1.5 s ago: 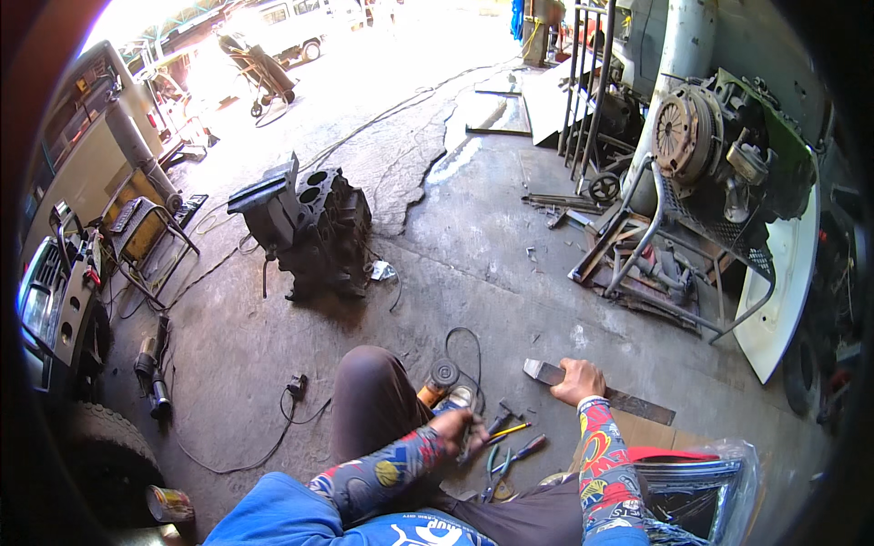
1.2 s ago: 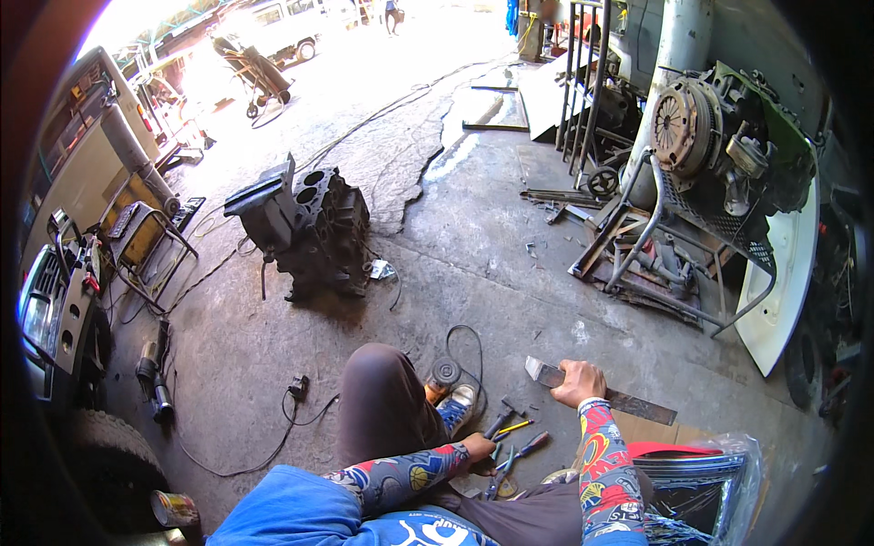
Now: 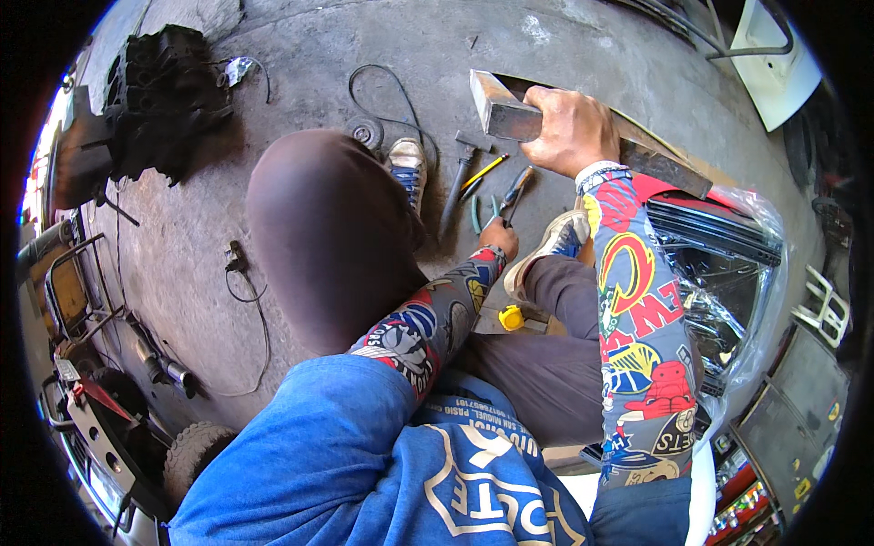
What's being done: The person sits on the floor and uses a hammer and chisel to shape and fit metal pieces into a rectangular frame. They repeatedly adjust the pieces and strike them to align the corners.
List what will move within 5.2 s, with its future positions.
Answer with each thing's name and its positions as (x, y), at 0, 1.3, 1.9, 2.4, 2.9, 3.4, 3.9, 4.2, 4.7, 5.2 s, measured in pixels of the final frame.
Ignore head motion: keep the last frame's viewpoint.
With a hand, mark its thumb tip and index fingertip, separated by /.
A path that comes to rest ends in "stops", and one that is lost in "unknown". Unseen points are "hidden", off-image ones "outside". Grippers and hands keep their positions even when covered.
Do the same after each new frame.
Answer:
rusty rectangular metal frame: (587, 136) (580, 122) (584, 123) (587, 120) (594, 125) (575, 132) (582, 150) (583, 150) (578, 157) (585, 169)
steel hammer with dark handle: (457, 184) (462, 160) (460, 158) (444, 161) (147, 544) (212, 402) (212, 385) (262, 414) (205, 402) (269, 425)
left hand: (508, 230)/(504, 227) (468, 189)/(463, 188) (461, 177)/(446, 177) (462, 151)/(466, 161) (259, 276)/(261, 256) (330, 253)/(332, 238) (346, 243)/(349, 225) (394, 239)/(392, 233) (334, 250)/(336, 243) (349, 277)/(354, 255)
right hand: (535, 135)/(535, 105) (537, 114)/(539, 81) (536, 123)/(537, 90) (534, 111)/(536, 91) (531, 138)/(526, 113) (540, 188)/(537, 161) (565, 208)/(556, 185) (565, 206)/(557, 183) (561, 221)/(550, 198) (535, 260)/(541, 226)

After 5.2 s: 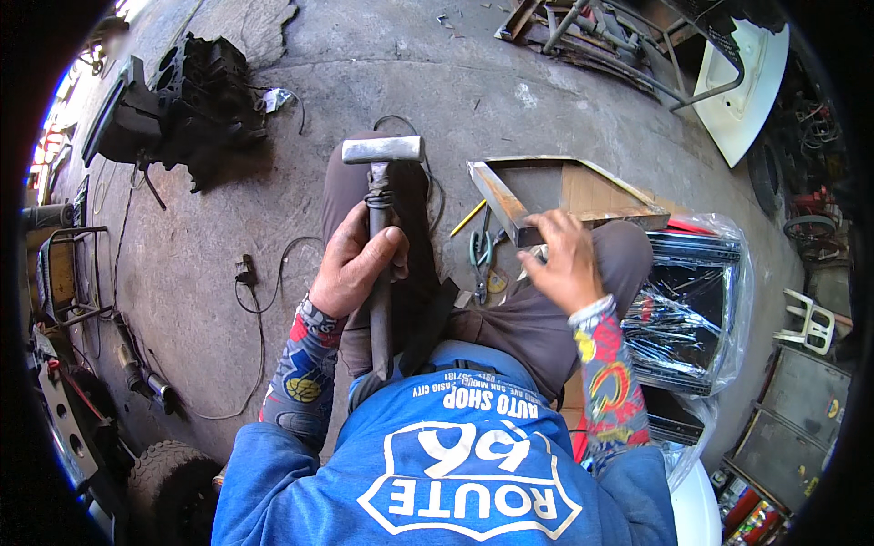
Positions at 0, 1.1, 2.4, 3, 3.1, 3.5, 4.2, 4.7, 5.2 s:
steel hammer with dark handle: (380, 225) (436, 262) (420, 231) (423, 230) (423, 230) (425, 229) (425, 229) (437, 228) (511, 162)
short steel chisel: hidden (484, 292) (538, 196) (537, 198) stops
left hand: (397, 229)/(398, 221) (452, 298)/(453, 255) (433, 251)/(428, 237) (436, 250)/(432, 236) (437, 250)/(433, 235) (440, 248)/(435, 234) (440, 250)/(434, 232) (439, 245)/(439, 238) (505, 185)/(501, 178)
right hand: (526, 254)/(530, 226) (487, 299)/(482, 285) (528, 203)/(530, 201) (530, 205)/(529, 203) stops

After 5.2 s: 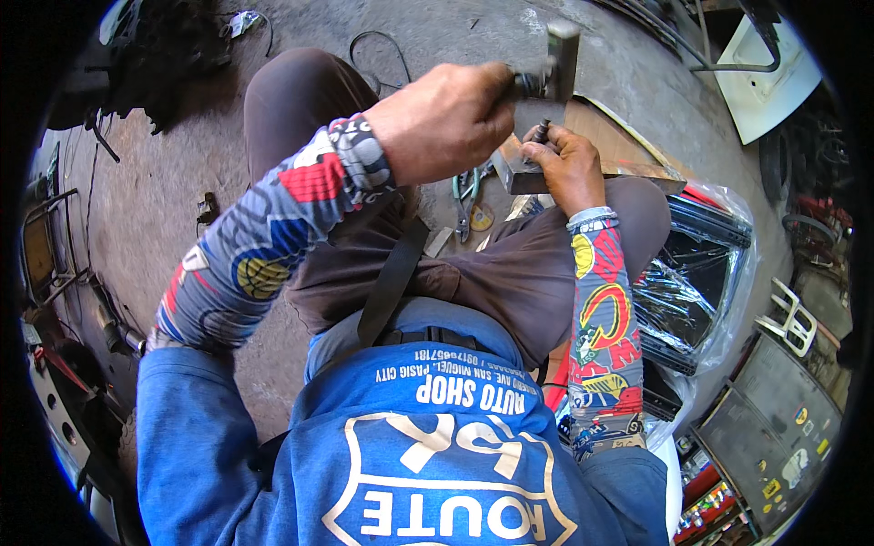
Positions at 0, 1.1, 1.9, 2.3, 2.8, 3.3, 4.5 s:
rusty rectangular metal frame: (571, 142) (548, 138) (509, 80) (552, 49) (528, 63) stops
steel hammer with dark handle: (516, 85) (293, 164) outside (317, 11) outside (263, 51) (379, 162)
short steel chisel: (538, 139) (533, 113) (421, 77) (517, 67) (506, 57) (483, 54) (478, 53)
left hand: (504, 113)/(500, 104) (310, 184)/(322, 173) outside/(341, 6) (312, 5)/(323, 26) outside (276, 53)/(254, 64) (392, 173)/(383, 176)
right hand: (526, 146)/(530, 142) (530, 122)/(541, 125) (429, 89)/(440, 86) (511, 73)/(520, 72) (496, 57)/(497, 57) (477, 57)/(477, 56) (472, 57)/(471, 55)

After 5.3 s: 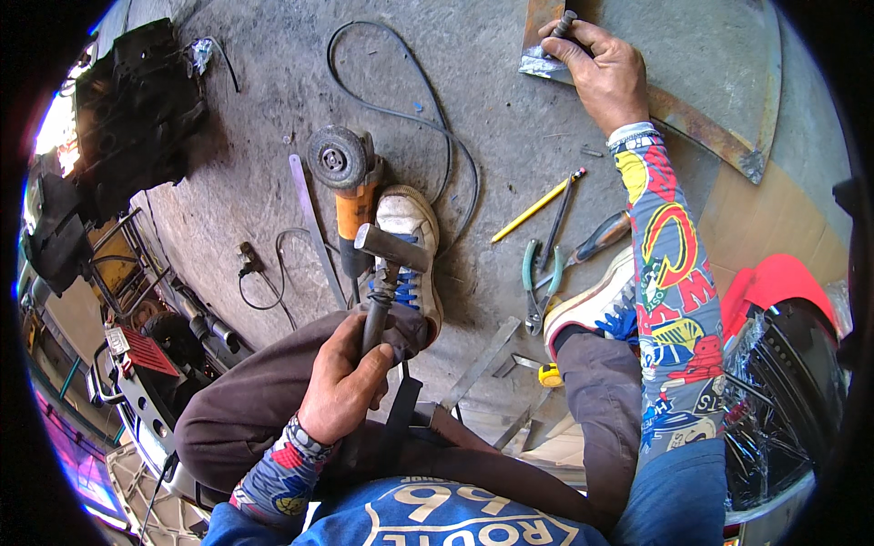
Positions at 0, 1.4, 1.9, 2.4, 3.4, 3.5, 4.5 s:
steel hammer with dark handle: (377, 311) (400, 235) (471, 91) (438, 90) (438, 173) (443, 171) (495, 217)
short steel chisel: (560, 30) (545, 43) (537, 53) (533, 53) (580, 36) (583, 31) (771, 491)
left hand: (389, 347)/(389, 334) (408, 289)/(402, 244) (477, 127)/(468, 102) (445, 137)/(442, 140) (447, 198)/(438, 213) (447, 197)/(437, 207) (485, 251)/(473, 236)
right hand: (546, 43)/(547, 33) (537, 49)/(536, 38) (536, 60)/(533, 40) (541, 61)/(533, 42) (561, 39)/(566, 38) (561, 38)/(566, 37) (747, 511)/(765, 473)

